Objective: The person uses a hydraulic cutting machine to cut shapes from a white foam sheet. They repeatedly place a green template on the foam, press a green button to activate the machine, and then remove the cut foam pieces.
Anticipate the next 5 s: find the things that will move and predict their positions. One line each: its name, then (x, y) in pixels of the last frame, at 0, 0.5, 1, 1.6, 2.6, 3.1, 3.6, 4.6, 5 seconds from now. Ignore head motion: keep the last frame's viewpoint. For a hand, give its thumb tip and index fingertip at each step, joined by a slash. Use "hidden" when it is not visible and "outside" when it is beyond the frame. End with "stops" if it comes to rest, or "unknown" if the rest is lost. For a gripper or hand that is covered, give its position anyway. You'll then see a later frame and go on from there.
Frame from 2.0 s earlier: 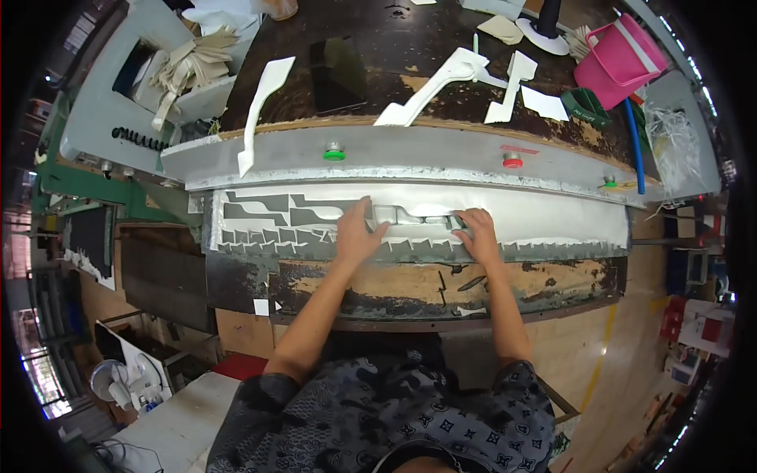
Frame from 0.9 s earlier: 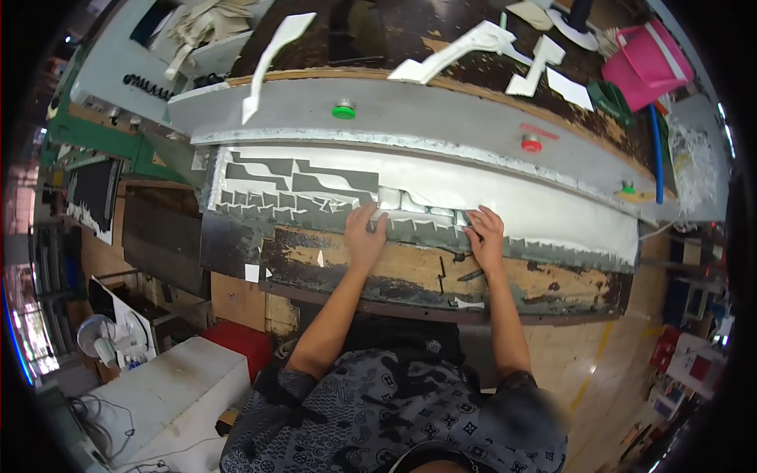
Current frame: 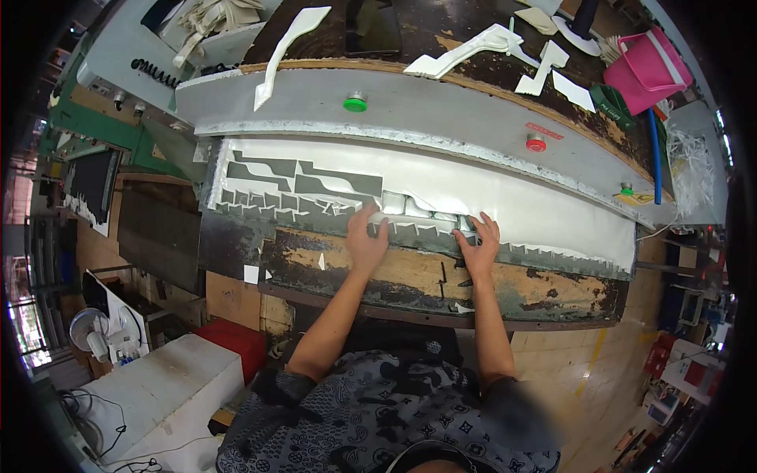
green metal cutting die template: (427, 213) (427, 212) (428, 212) (426, 213) hidden hidden hidden (434, 223) (357, 212)
left hand: (385, 220)/(374, 204) (386, 220)/(380, 208) (387, 221)/(381, 210) (386, 223)/(380, 211) (353, 129)/(337, 134) (392, 217)/(375, 221) (393, 272)/(390, 251) (429, 231)/(441, 218) (341, 219)/(359, 198)
right hand: (456, 232)/(470, 218) (456, 232)/(472, 218) (459, 234)/(474, 222) (458, 236)/(472, 224) (421, 281)/(430, 266) (427, 280)/(437, 263) (434, 279)/(444, 263) (475, 247)/(476, 239) (459, 240)/(461, 225)

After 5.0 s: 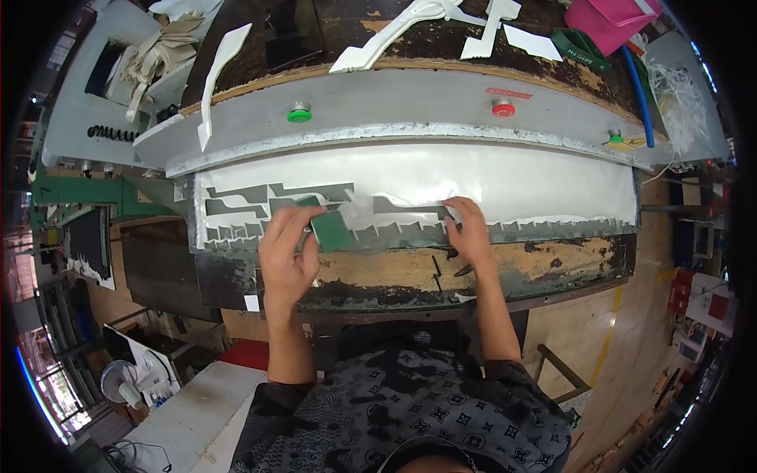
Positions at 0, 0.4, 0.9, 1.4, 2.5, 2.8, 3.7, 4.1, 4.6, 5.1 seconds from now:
green metal cutting die template: (322, 225) (337, 286) (320, 283) (343, 271) (334, 274) stops
white cut foam piece: (358, 214) (359, 226) (400, 204) (391, 206) (409, 226) (393, 235) (379, 234) (378, 238) (376, 246) (447, 259)
left hand: (309, 234)/(320, 211) (327, 288)/(337, 268) (340, 288)/(346, 270) (375, 275)/(378, 257) (400, 214)/(390, 203) (399, 233)/(406, 228) (395, 218)/(388, 214) (396, 211)/(388, 211) (391, 205)/(386, 205) (405, 227)/(402, 216)
right hand: (446, 219)/(446, 203) (353, 221)/(365, 192) (399, 186)/(403, 179) (392, 210)/(401, 192) (437, 217)/(439, 207) (430, 238)/(440, 215) (405, 240)/(399, 238) (413, 244)/(409, 243) (409, 261)/(409, 261) (464, 253)/(471, 233)

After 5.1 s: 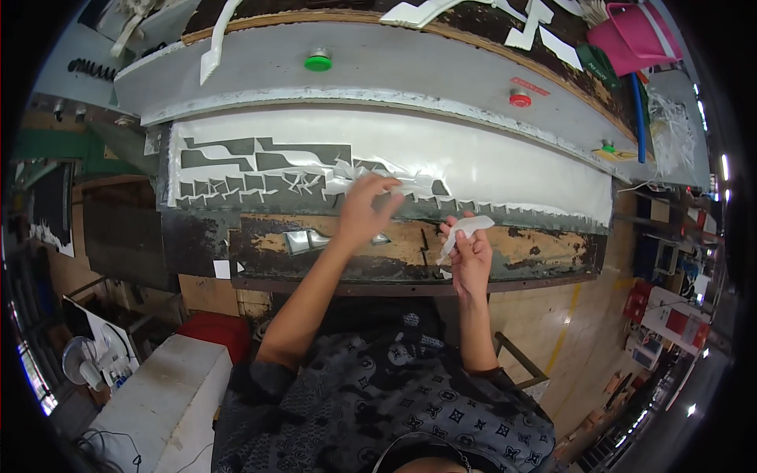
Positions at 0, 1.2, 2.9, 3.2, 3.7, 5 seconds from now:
green metal cutting die template: (329, 240) (329, 240) (330, 238) (339, 239) (355, 230) (368, 227)
white cut foam piece: (462, 231) (465, 213) (430, 202) (408, 192) (385, 222) (505, 203)
left hand: (401, 197)/(399, 185) (315, 247)/(300, 223) (326, 253)/(323, 219) (337, 252)/(339, 222) (367, 251)/(365, 232) (376, 241)/(373, 220)
right hand: (459, 230)/(464, 212) (477, 203)/(467, 194) (469, 181)/(414, 175) (409, 185)/(403, 173) (378, 230)/(365, 210) (531, 196)/(509, 168)

